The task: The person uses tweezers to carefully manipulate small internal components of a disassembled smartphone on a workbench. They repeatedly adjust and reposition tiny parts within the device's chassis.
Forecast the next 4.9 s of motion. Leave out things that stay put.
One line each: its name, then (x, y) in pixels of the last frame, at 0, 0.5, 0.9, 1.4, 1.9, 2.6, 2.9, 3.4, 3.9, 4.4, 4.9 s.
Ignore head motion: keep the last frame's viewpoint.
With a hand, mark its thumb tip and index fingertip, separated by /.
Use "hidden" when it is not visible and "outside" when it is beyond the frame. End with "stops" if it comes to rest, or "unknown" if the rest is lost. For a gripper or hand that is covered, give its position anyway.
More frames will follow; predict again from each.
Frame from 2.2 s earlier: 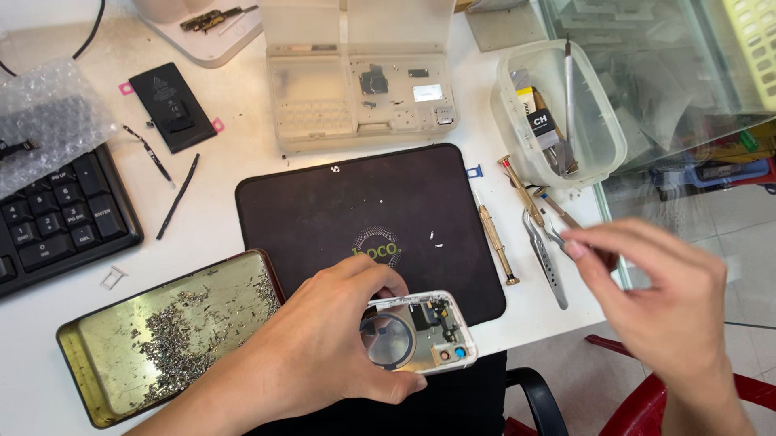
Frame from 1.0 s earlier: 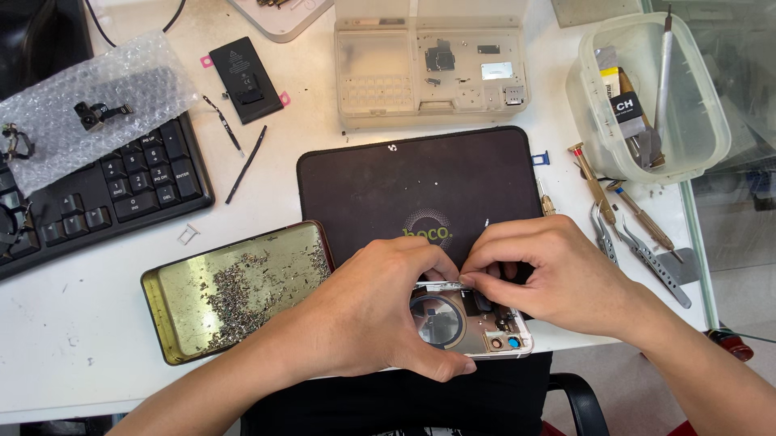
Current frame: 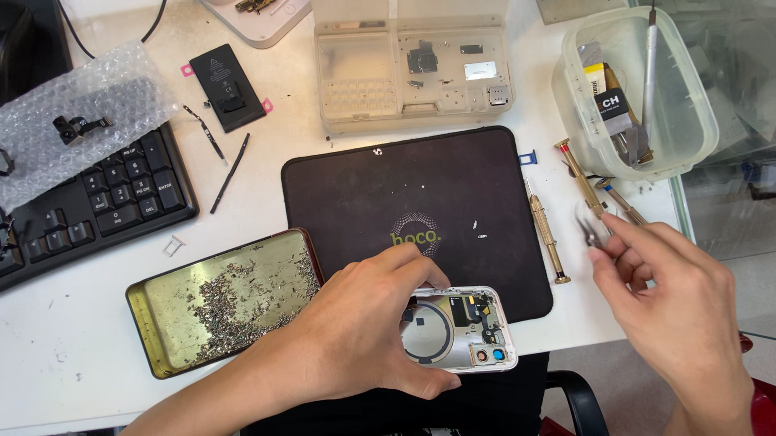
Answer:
white smartphone chassis: (436, 331) (445, 324) (442, 321) (441, 325) (442, 326) (446, 340) (444, 311) (435, 313) stops
curved steel tweezers: (583, 270) (552, 276) (519, 293) (514, 305) (508, 313) (628, 247) (625, 256) (624, 268) (603, 267) (552, 253) (547, 256)
left hand: (443, 391)/(432, 295) (457, 372)/(431, 293) (461, 374)/(434, 298) (455, 376)/(432, 301) (456, 375)/(433, 300) (455, 394)/(454, 298) (456, 361)/(454, 279) (453, 362)/(457, 276) (445, 355)/(448, 273) (448, 355)/(451, 274) (458, 347)/(449, 274)
right hand: (599, 258)/(611, 218) (544, 282)/(545, 259) (510, 296)/(513, 273) (497, 309)/(508, 290) (492, 314)/(500, 297) (635, 240)/(629, 229) (629, 250)/(621, 239) (618, 264)/(617, 252) (590, 268)/(589, 251) (542, 260)/(540, 239) (540, 262)/(536, 244)

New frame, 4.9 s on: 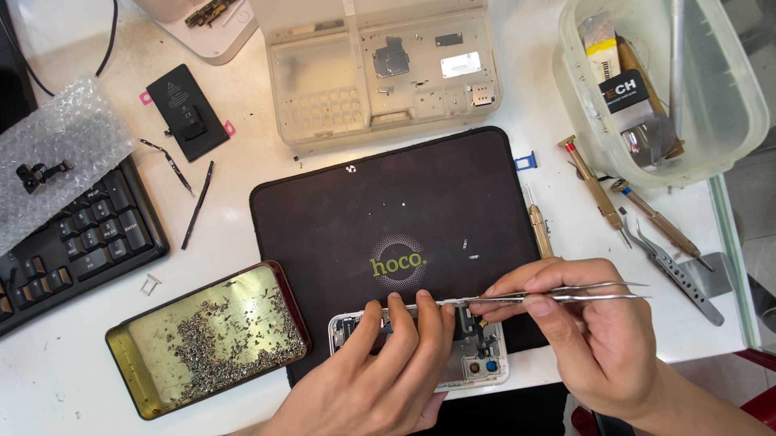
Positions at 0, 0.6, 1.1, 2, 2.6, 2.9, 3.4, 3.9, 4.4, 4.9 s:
curved steel tweezers: (546, 297) (549, 341) (543, 349) (561, 334) (570, 298) (556, 308) stops
left hand: (445, 392)/(434, 310) (447, 380)/(438, 307) (444, 393)/(430, 313) (438, 398)/(423, 320) (443, 408)/(399, 315) (446, 398)/(409, 309) (454, 397)/(408, 312) (451, 396)/(416, 317) (452, 394)/(412, 314) (455, 389)/(412, 310)
right hand: (540, 299)/(535, 279) (522, 337)/(522, 315) (520, 340)/(522, 319) (537, 331)/(527, 311) (546, 296)/(554, 286) (530, 304)/(545, 296) (524, 302)/(536, 296) (519, 304)/(526, 295) (527, 306)/(536, 297) (526, 302)/(536, 293)

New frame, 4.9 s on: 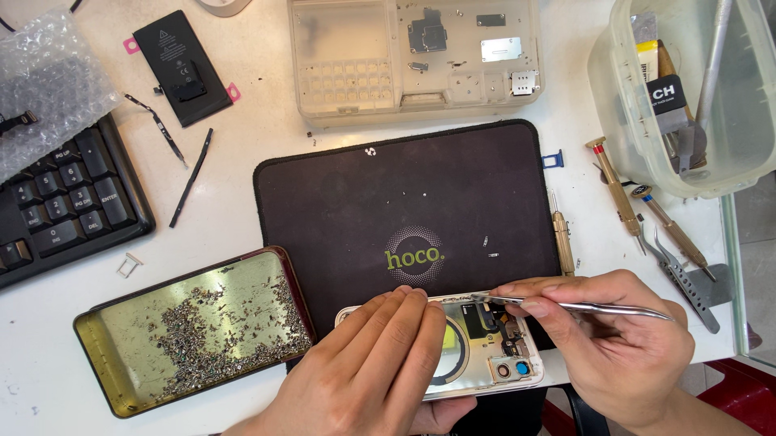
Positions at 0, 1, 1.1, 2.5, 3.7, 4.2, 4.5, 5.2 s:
curved steel tweezers: (570, 306) (599, 299) (619, 295) (523, 305) (563, 317) (524, 322) (523, 321) (529, 325)
left hand: (476, 393)/(429, 308) (470, 394)/(427, 305) (468, 394)/(427, 308) (453, 393)/(428, 314) stops
right hand: (544, 301)/(555, 293) (574, 290)/(580, 279) (594, 283)/(593, 271) (488, 316)/(480, 297) (530, 325)/(535, 303) (517, 330)/(511, 305) (514, 326)/(505, 302) (512, 331)/(504, 308)

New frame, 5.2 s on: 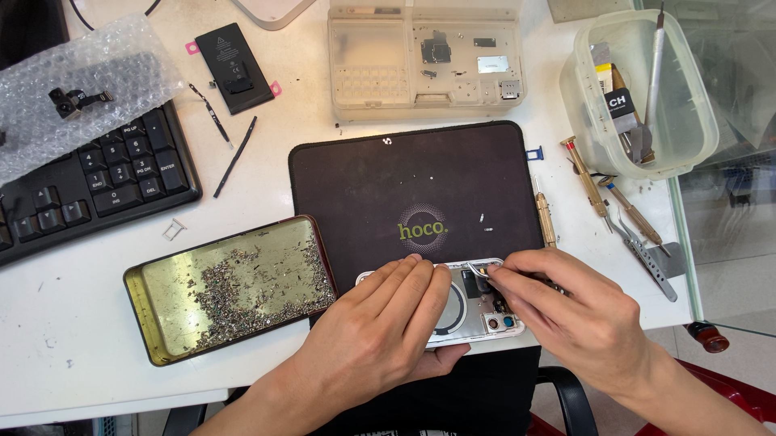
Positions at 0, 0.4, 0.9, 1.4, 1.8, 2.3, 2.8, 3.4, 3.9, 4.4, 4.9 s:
white smartphone chassis: (441, 304) (441, 304) (438, 304) (436, 304) (430, 304) (429, 306) (431, 307) (429, 305) (425, 301) (418, 294) (438, 301)
curved steel tweezers: (515, 280) (513, 260) (464, 273) (548, 265) (607, 286) (578, 268) (497, 251) (501, 254) (635, 306) (709, 349) outside
left hand: (458, 342)/(437, 273) (456, 340)/(436, 274) (454, 340)/(436, 258) (448, 340)/(444, 255) (448, 345)/(440, 258) (447, 344)/(438, 258) (455, 346)/(439, 257) (449, 343)/(439, 254) (446, 342)/(438, 256) (446, 339)/(438, 254) outside/(515, 433)
right hand: (502, 289)/(495, 266) (479, 276)/(473, 243) (476, 283)/(470, 260) (534, 280)/(527, 266) (571, 289)/(579, 274) (539, 303)/(532, 257) (514, 309)/(503, 280) (505, 309)/(497, 281) (608, 323)/(613, 301) (621, 319)/(634, 298) (638, 284)/(653, 276)

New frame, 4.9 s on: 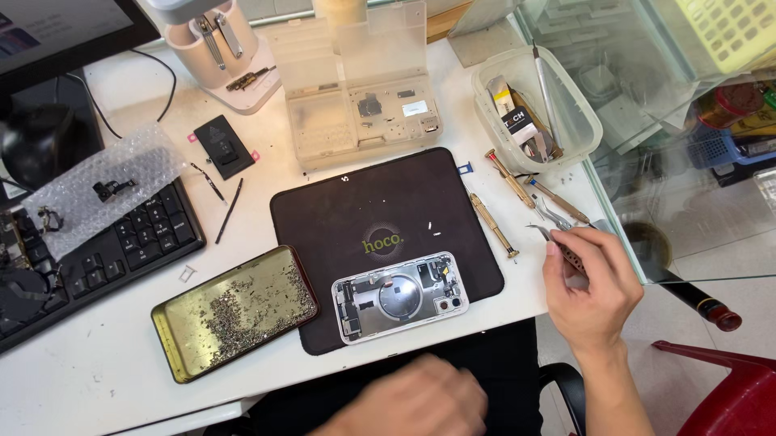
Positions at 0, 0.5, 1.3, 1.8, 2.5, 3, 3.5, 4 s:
white smartphone chassis: (399, 298) (399, 298) (399, 283) (395, 288) (392, 287) (391, 285) (391, 284) (381, 277)
curved steel tweezers: (564, 252) (583, 242) (564, 222) (515, 190) stops
tiny silver phone part: (429, 225) (429, 225) (429, 225) (429, 225) (422, 216) (421, 209) (420, 208) (415, 252)
left hand: (462, 409)/(471, 392) (491, 361)/(472, 321) (423, 325)/(388, 240) (410, 321)/(386, 248) (410, 319)/(379, 245) (410, 319)/(381, 244) (409, 320)/(380, 245) (413, 307)/(384, 242)
right hand: (551, 242)/(558, 231) (557, 235)/(562, 225) (548, 227)/(555, 208) (447, 220)/(443, 209) (419, 213)/(421, 206) (423, 199)/(422, 194) (417, 204)/(419, 195) (416, 241)/(421, 240)

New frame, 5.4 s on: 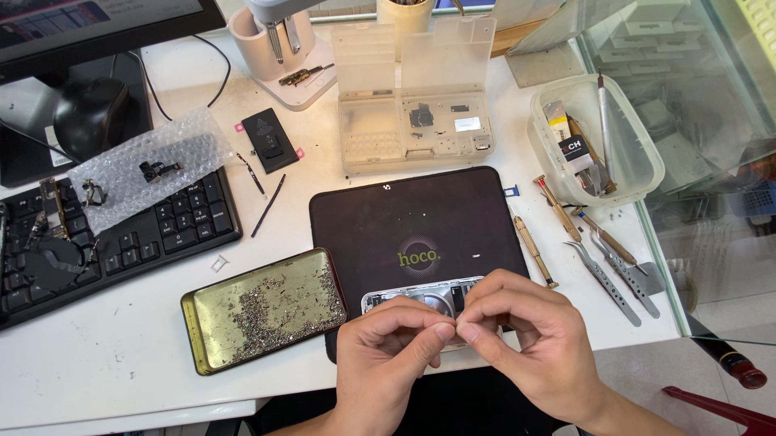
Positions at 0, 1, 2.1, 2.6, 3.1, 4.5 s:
tiny silver phone part: (456, 323) (435, 284) (432, 285) (433, 285) (430, 287) (428, 288)
left hand: (444, 332)/(448, 325) (446, 362)/(416, 271) (451, 362)/(411, 270) (444, 364)/(423, 283) stops
right hand: (466, 333)/(463, 324) (444, 286)/(446, 278) stops

